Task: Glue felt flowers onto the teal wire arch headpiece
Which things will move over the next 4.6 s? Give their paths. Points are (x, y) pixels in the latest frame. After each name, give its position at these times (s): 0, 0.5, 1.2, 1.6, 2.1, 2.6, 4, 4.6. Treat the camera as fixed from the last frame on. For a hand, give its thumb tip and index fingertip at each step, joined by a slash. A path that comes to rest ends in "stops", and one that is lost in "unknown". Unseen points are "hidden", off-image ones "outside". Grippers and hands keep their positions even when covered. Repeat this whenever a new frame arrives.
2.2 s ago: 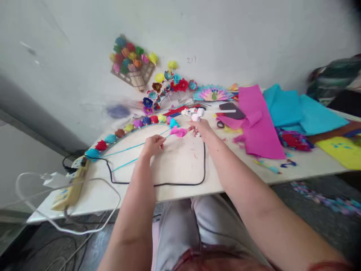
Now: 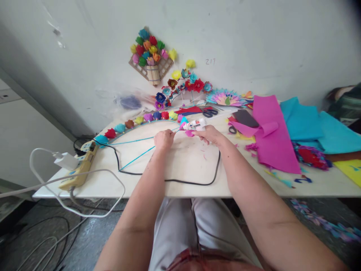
white hot glue gun: (197, 125) (197, 124) (198, 123) (198, 123) (207, 120) (203, 133) (197, 135) (197, 135)
right hand: (193, 133)/(197, 136) (194, 132)/(200, 135) (194, 131)/(200, 135) (194, 132)/(200, 135) (203, 126)/(208, 127) (209, 131)/(210, 132) (192, 127)/(191, 128) (186, 141)/(184, 142)

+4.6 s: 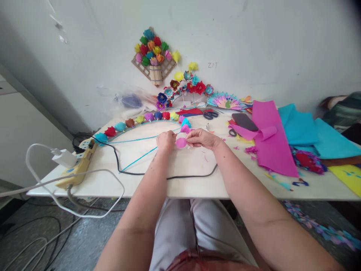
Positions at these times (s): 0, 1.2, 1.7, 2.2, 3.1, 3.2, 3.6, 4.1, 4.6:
right hand: (189, 142)/(186, 143) (194, 132)/(194, 135) (196, 131)/(196, 132) (200, 127)/(198, 125) (190, 132)/(187, 133) (190, 133)/(186, 133) (195, 130)/(193, 128) (199, 128)/(198, 127) (191, 131)/(191, 137)

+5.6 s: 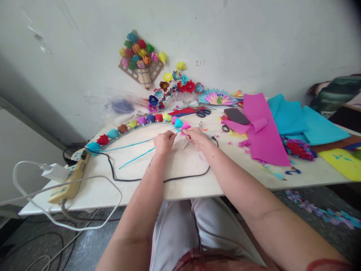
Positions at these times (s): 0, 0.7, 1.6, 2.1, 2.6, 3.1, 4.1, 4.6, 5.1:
right hand: (182, 131)/(184, 134) (184, 129)/(185, 134) (194, 124)/(192, 127) (194, 125)/(194, 128) (194, 125)/(192, 124) (196, 127)/(192, 123) (182, 131)/(182, 136) (183, 128)/(184, 133) (184, 128)/(185, 132)

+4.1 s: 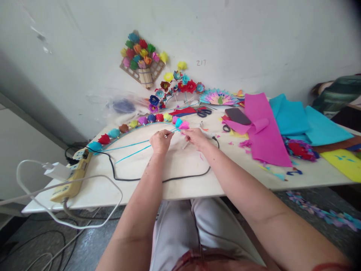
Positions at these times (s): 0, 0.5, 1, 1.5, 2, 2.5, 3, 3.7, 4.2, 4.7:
white hot glue gun: (194, 134) (194, 134) (194, 134) (194, 134) (194, 134) (197, 132) (202, 116) (194, 122) stops
pink petal: (185, 125) (186, 124) (186, 124) (184, 123) (181, 127) stops
right hand: (182, 131)/(183, 136) (183, 128)/(184, 133) (185, 128)/(185, 132) (189, 124)/(188, 129) (202, 128)/(202, 124) (201, 136)/(203, 129) (199, 124)/(201, 125) (193, 129)/(195, 133) stops

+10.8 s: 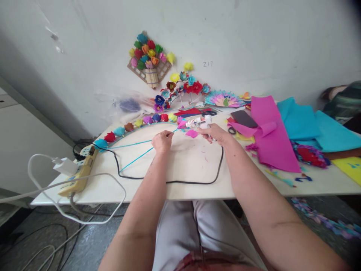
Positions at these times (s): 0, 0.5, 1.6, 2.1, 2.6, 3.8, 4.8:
white hot glue gun: (200, 122) (200, 121) (199, 122) (207, 116) (209, 115) (206, 118) (208, 115)
right hand: (197, 131)/(202, 134) (197, 131)/(203, 135) (197, 132)/(201, 135) (203, 126)/(204, 128) (203, 124)/(205, 127) (201, 128)/(205, 130) (202, 123)/(204, 125)

